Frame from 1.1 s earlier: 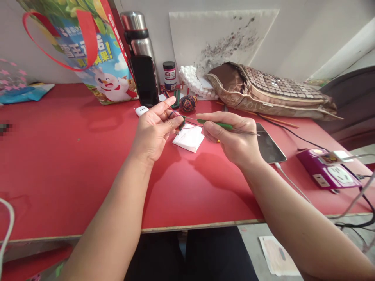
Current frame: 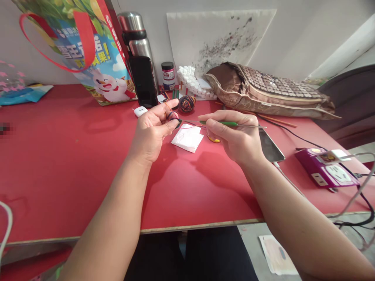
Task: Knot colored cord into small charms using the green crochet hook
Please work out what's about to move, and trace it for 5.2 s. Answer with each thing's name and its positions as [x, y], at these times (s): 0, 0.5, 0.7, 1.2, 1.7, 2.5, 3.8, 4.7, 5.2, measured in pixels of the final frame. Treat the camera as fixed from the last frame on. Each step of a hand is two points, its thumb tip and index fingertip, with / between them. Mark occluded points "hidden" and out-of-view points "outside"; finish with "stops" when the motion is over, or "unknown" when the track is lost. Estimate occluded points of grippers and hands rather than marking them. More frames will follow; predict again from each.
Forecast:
multicolored cord charm with loose tails: [176, 119] [177, 120] [177, 121] [183, 123] [183, 126] [184, 128] [187, 123] [189, 121] [186, 120]
left hand: [181, 122]/[181, 103] [183, 123]/[186, 107] [183, 123]/[188, 112] [186, 122]/[197, 121] [188, 123]/[193, 123] [190, 126]/[195, 122] [192, 116]/[191, 116] [195, 116]/[190, 117] [194, 114]/[188, 116]
right hand: [204, 123]/[200, 120] [204, 121]/[204, 122] [204, 122]/[204, 122] [207, 120]/[206, 123] [211, 119]/[209, 121] [212, 120]/[210, 124] [210, 111]/[208, 116] [211, 107]/[208, 114] [212, 110]/[207, 114]

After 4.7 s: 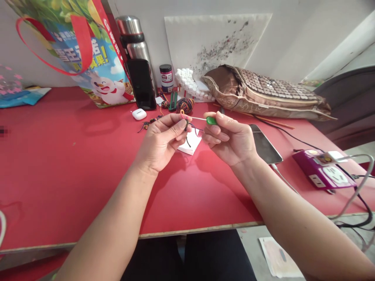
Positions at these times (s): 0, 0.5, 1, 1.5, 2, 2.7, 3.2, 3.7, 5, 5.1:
green crochet hook: [217, 121] [216, 122] [216, 122] [216, 122] [217, 122] [217, 123] [217, 123] [211, 124] [205, 128] [205, 128]
left hand: [193, 119]/[187, 120] [191, 117]/[185, 119] [188, 118]/[183, 118] [187, 119]/[184, 119] [185, 119]/[183, 119] [185, 119]/[182, 119] [185, 118]/[183, 118] [196, 125]/[188, 123] [192, 131]/[185, 110] [191, 131]/[184, 110]
right hand: [208, 110]/[206, 117] [209, 113]/[204, 117] [211, 116]/[206, 117] [211, 117]/[205, 117] [211, 118]/[205, 118] [210, 119]/[205, 120] [210, 117]/[205, 119] [203, 113]/[202, 119] [198, 122]/[194, 124] [197, 121]/[194, 124]

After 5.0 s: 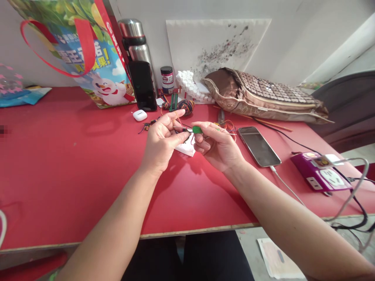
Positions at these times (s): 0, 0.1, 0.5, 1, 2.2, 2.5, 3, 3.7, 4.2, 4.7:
green crochet hook: [205, 130] [205, 130] [200, 135] [210, 129] [221, 129] [214, 130] [210, 128] [213, 130] stops
multicolored cord charm with loose tails: [186, 131] [185, 131] [187, 129] [183, 130] [182, 149] [182, 148] [190, 135] [189, 132] [191, 132] [192, 127]
left hand: [192, 133]/[186, 113] [192, 133]/[185, 112] [196, 131]/[182, 113] [190, 131]/[185, 111] [186, 147]/[200, 124] [190, 145]/[198, 122] [196, 136]/[194, 115] [191, 140]/[195, 120] [192, 128]/[195, 128] [189, 124]/[192, 127]
right hand: [198, 124]/[195, 127] [198, 123]/[195, 126] [192, 130]/[190, 127] [205, 121]/[196, 122] [217, 116]/[208, 131] [211, 116]/[204, 128] [204, 114]/[197, 123] [196, 129]/[194, 125] [192, 132]/[194, 132] [196, 129]/[196, 130]

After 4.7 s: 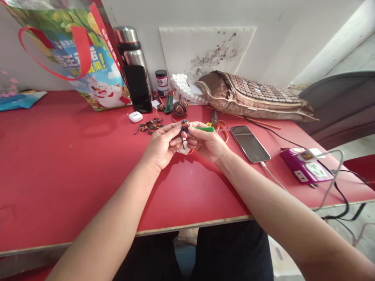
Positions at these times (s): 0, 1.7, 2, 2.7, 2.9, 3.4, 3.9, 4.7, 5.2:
green crochet hook: [203, 130] [234, 115] [257, 94] [209, 138] [204, 143] [211, 131] [215, 129] [195, 136] [198, 133]
multicolored cord charm with loose tails: [185, 127] [203, 111] [229, 77] [182, 128] [178, 133] [187, 123] [188, 121] [180, 125] [180, 125]
right hand: [188, 128]/[189, 130] [206, 103]/[212, 115] [232, 73]/[235, 88] [185, 129]/[186, 137] [183, 134]/[182, 141] [191, 123]/[191, 131] [193, 121]/[195, 129] [185, 131]/[180, 125] [187, 128]/[181, 125]

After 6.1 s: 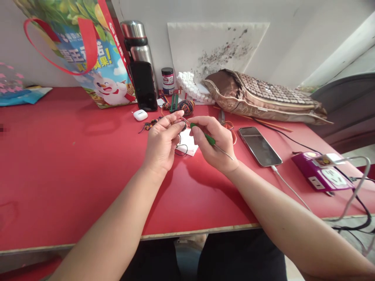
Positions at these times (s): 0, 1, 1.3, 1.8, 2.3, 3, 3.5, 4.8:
green crochet hook: [203, 133] [204, 131] [208, 129] [212, 128] [219, 125] [210, 125] [200, 134] [217, 127]
multicolored cord charm with loose tails: [183, 125] [175, 124] [173, 122] [168, 125] [170, 129] [181, 128] [183, 128] [168, 134]
left hand: [187, 122]/[184, 113] [177, 123]/[178, 107] [175, 123]/[179, 106] [170, 123]/[177, 105] [170, 128]/[185, 114] [184, 121]/[186, 112] [185, 121]/[182, 113] [172, 130]/[186, 118]
right hand: [193, 130]/[187, 125] [193, 128]/[187, 123] [196, 125]/[188, 122] [200, 124]/[191, 122] [208, 119]/[201, 120] [201, 117]/[193, 120] [190, 129]/[184, 125] [204, 122]/[200, 127]

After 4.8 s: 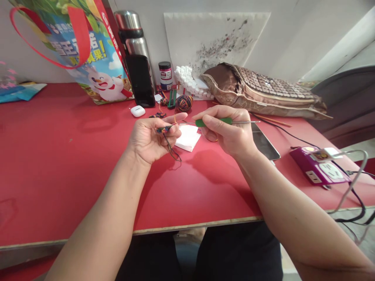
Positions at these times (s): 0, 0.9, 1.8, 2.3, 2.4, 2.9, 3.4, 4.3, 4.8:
green crochet hook: [214, 122] [207, 121] [205, 121] [198, 127] [199, 125] [208, 121] [215, 120] [209, 119] [205, 122]
multicolored cord charm with loose tails: [165, 130] [178, 128] [176, 126] [175, 128] [174, 126] [168, 125] [166, 129] [177, 123] [177, 126]
left hand: [168, 125]/[183, 113] [180, 125]/[186, 113] [179, 117]/[181, 108] [180, 117]/[178, 110] [178, 116]/[177, 109] [174, 118]/[176, 109] [172, 123]/[178, 112] [179, 112]/[182, 108] [180, 118]/[180, 108]
right hand: [201, 117]/[196, 122] [198, 113]/[193, 117] [197, 111]/[191, 116] [186, 120]/[182, 120] [189, 118]/[184, 119] [196, 112]/[190, 119] [202, 112]/[198, 120] [199, 106]/[193, 114] [194, 112]/[189, 120]

